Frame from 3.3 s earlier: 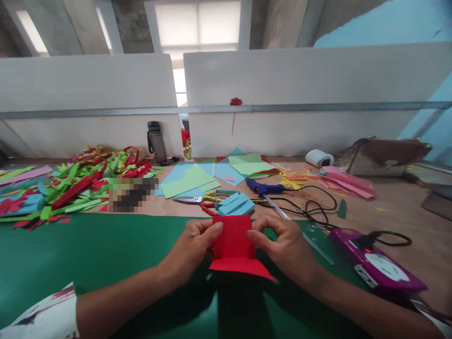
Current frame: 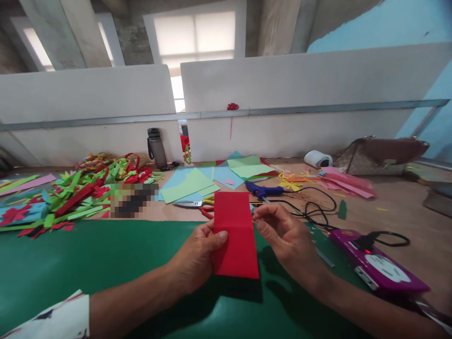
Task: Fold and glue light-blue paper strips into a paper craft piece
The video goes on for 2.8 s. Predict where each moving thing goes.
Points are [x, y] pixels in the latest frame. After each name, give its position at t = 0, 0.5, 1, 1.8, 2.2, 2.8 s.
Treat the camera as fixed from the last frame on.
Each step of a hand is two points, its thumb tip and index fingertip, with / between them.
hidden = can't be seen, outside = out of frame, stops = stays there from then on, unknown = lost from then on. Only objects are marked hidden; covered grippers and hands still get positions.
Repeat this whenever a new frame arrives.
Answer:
left hand: [232, 233]/[240, 221] [233, 235]/[237, 224] [238, 236]/[239, 223] [240, 240]/[242, 222] [241, 240]/[242, 222] [238, 234]/[238, 221]
right hand: [255, 222]/[253, 219] [249, 224]/[242, 226] [240, 235]/[250, 243] [242, 237]/[252, 248] [243, 238]/[253, 249] [241, 237]/[248, 231]

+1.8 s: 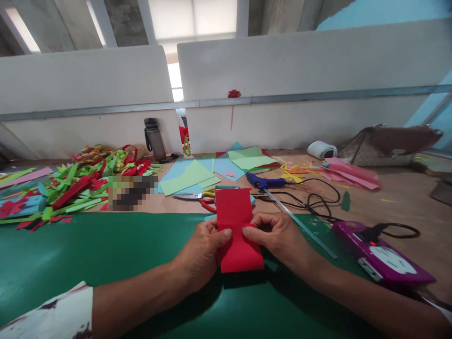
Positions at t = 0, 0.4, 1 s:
right hand: [244, 230]/[255, 240] [245, 231]/[255, 242] [243, 229]/[250, 223]

